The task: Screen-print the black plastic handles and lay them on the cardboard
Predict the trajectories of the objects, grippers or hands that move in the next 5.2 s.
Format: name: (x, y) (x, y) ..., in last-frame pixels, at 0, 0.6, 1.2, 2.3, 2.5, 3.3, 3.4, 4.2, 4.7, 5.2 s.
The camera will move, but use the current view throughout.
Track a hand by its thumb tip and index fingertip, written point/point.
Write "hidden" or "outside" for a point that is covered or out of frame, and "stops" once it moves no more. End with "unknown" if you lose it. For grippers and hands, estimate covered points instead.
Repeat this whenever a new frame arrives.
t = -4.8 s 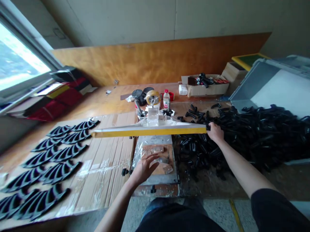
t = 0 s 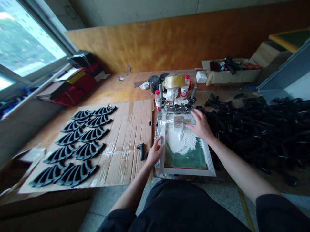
screen-printing frame with yellow edge: (185, 142) (184, 142) (190, 139) (198, 109) (198, 109) (201, 109) (202, 109) (185, 142) (185, 142) (196, 134)
small ink-covered squeegee: (179, 122) (178, 142) (181, 100) (181, 100) (181, 100) (181, 100) (181, 100) (177, 131) (177, 150) (180, 103)
black plastic handle: hidden hidden hidden (209, 128) (186, 137) (182, 141) (183, 141) hidden hidden hidden
left hand: (164, 145)/(161, 138) (164, 145)/(161, 138) (151, 130)/(161, 130) unknown
right hand: (191, 124)/(192, 115) (183, 146)/(179, 147) (201, 105)/(200, 101) (207, 131)/(207, 128) (187, 138)/(185, 133) (175, 146)/(170, 142) (173, 146)/(170, 144) (179, 135)/(178, 135) (183, 148)/(177, 147) (204, 105)/(203, 103)

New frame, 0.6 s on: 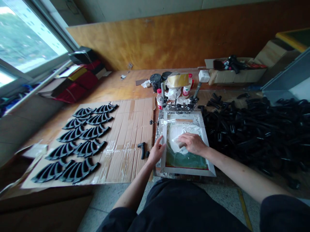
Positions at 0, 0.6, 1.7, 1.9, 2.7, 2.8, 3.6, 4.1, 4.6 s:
screen-printing frame with yellow edge: (185, 142) (192, 139) (201, 109) (201, 109) (204, 109) (205, 109) (186, 142) (186, 142) (197, 135)
small ink-covered squeegee: (180, 142) (184, 99) (184, 99) (184, 99) (184, 99) (184, 99) (179, 131) (180, 151) (184, 103)
black plastic handle: hidden hidden (212, 129) (189, 137) (184, 141) (185, 141) hidden hidden hidden
left hand: (165, 144)/(162, 137) (153, 130)/(162, 129) unknown
right hand: (185, 146)/(181, 147) (204, 104)/(203, 100) (209, 131)/(209, 128) (189, 138)/(187, 133) (176, 145)/(172, 142) (174, 146)/(172, 144) (180, 135)/(180, 134) (185, 148)/(178, 147) (207, 105)/(206, 103)

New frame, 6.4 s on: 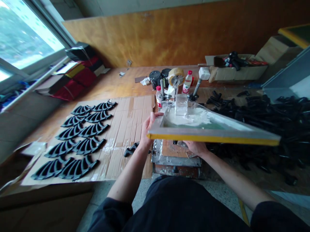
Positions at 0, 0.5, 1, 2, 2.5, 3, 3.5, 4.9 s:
screen-printing frame with yellow edge: (201, 126) (184, 140) (184, 140) (206, 106) (206, 106) (206, 106) (189, 139) (195, 135)
small ink-covered squeegee: (182, 104) (179, 123) (177, 140) (181, 96) stops
black plastic handle: (176, 142) hidden hidden (179, 138) (126, 158) stops
black plastic handle: hidden hidden hidden hidden (204, 127) (176, 139) hidden hidden
left hand: (153, 115)/(163, 117) (164, 142)/(162, 136) (164, 142)/(162, 137) (167, 126)/(173, 129) (130, 154)/(136, 159) (142, 128)/(145, 134) (159, 133)/(162, 131) (154, 122)/(162, 124)
right hand: (184, 141)/(180, 137) (180, 128)/(179, 123) (183, 142)/(179, 142) (182, 139)/(185, 140) (208, 132)/(201, 132) (184, 140)/(177, 138) (206, 121)/(203, 117) (207, 106)/(205, 106)

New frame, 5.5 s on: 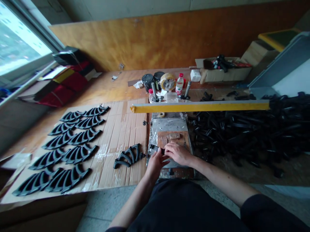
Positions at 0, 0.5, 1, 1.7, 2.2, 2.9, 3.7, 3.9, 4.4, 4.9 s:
screen-printing frame with yellow edge: (191, 106) (191, 106) (191, 106) (191, 106) (191, 106) (191, 106) (191, 106) (191, 106) (197, 109) (178, 142)
small ink-covered squeegee: (172, 98) (172, 98) (172, 98) (172, 98) (172, 98) (172, 98) (172, 98) (172, 98) (172, 98) (172, 121)
black plastic handle: (138, 151) (138, 151) (138, 151) (132, 151) (121, 117) (123, 103) stops
black plastic handle: (133, 153) (133, 153) (133, 153) (129, 153) (119, 118) (120, 103) stops
black plastic handle: (128, 157) (128, 157) (128, 157) (122, 156) (112, 118) (115, 102) stops
black plastic handle: (122, 163) (122, 163) (122, 163) (115, 162) (104, 118) (110, 103) (110, 105) stops
black plastic handle: (158, 150) (117, 169) (118, 170) (114, 169) (105, 122) (108, 105) stops
black plastic handle: hidden (198, 134) (171, 142) (175, 141) stops
left hand: (159, 148)/(164, 152) (121, 164)/(127, 170) (122, 166)/(123, 174) (137, 158)/(131, 157) (123, 127)/(121, 124) (122, 109)/(119, 107) (122, 120)/(118, 117) (124, 128)/(121, 125) (137, 108)/(147, 107) (158, 144)/(154, 137)
right hand: (168, 148)/(170, 150) (197, 135)/(198, 133) (174, 142)/(170, 142) (150, 152)/(148, 154) (134, 149)/(129, 143) (138, 152)/(131, 144) (132, 151)/(129, 143) (136, 149)/(135, 144) (175, 154)/(171, 152) (178, 123)/(178, 115)

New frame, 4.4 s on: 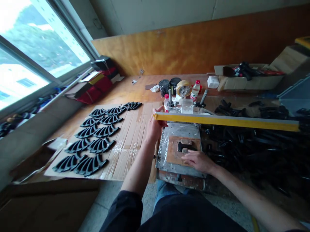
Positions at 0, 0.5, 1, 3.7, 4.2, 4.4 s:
screen-printing frame with yellow edge: (213, 119) (190, 149) (189, 148) (193, 148) (189, 148) (189, 148)
small ink-covered squeegee: (187, 107) (185, 127) (187, 155) (185, 125) (183, 147) (186, 151)
left hand: (154, 112)/(163, 111) (169, 148)/(166, 140) (169, 148)/(167, 143) (166, 140)/(168, 139) (169, 148)/(168, 144) (170, 148)/(168, 144)
right hand: (185, 160)/(182, 158) (191, 130)/(192, 122) (190, 153)/(187, 155) (212, 131)/(211, 128) (188, 148)/(185, 150) (189, 151)/(187, 153)

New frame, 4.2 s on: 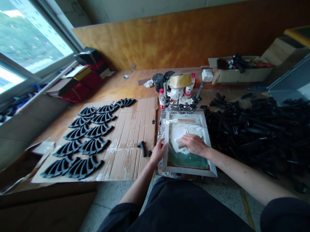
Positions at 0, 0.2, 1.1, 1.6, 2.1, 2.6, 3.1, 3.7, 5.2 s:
screen-printing frame with yellow edge: (187, 142) (187, 143) (209, 114) (206, 111) (206, 111) (206, 121) (187, 142) (188, 143) (207, 111)
small ink-covered squeegee: (181, 142) (185, 146) (186, 102) (186, 102) (186, 102) (186, 102) (183, 125) (181, 145) (184, 100)
black plastic handle: hidden hidden (182, 141) (160, 147) (139, 151) stops
black plastic handle: hidden hidden hidden hidden (190, 137) (180, 141) hidden hidden hidden
left hand: (167, 144)/(165, 140) (167, 144)/(165, 140) (156, 113)/(164, 113) unknown
right hand: (186, 142)/(183, 145) (187, 146)/(185, 148) (190, 138)/(194, 140) (207, 142)/(201, 143) (188, 142)/(188, 139) (186, 139)/(189, 138) (182, 129)/(182, 125) (186, 147)/(182, 147) (215, 145)/(207, 145)

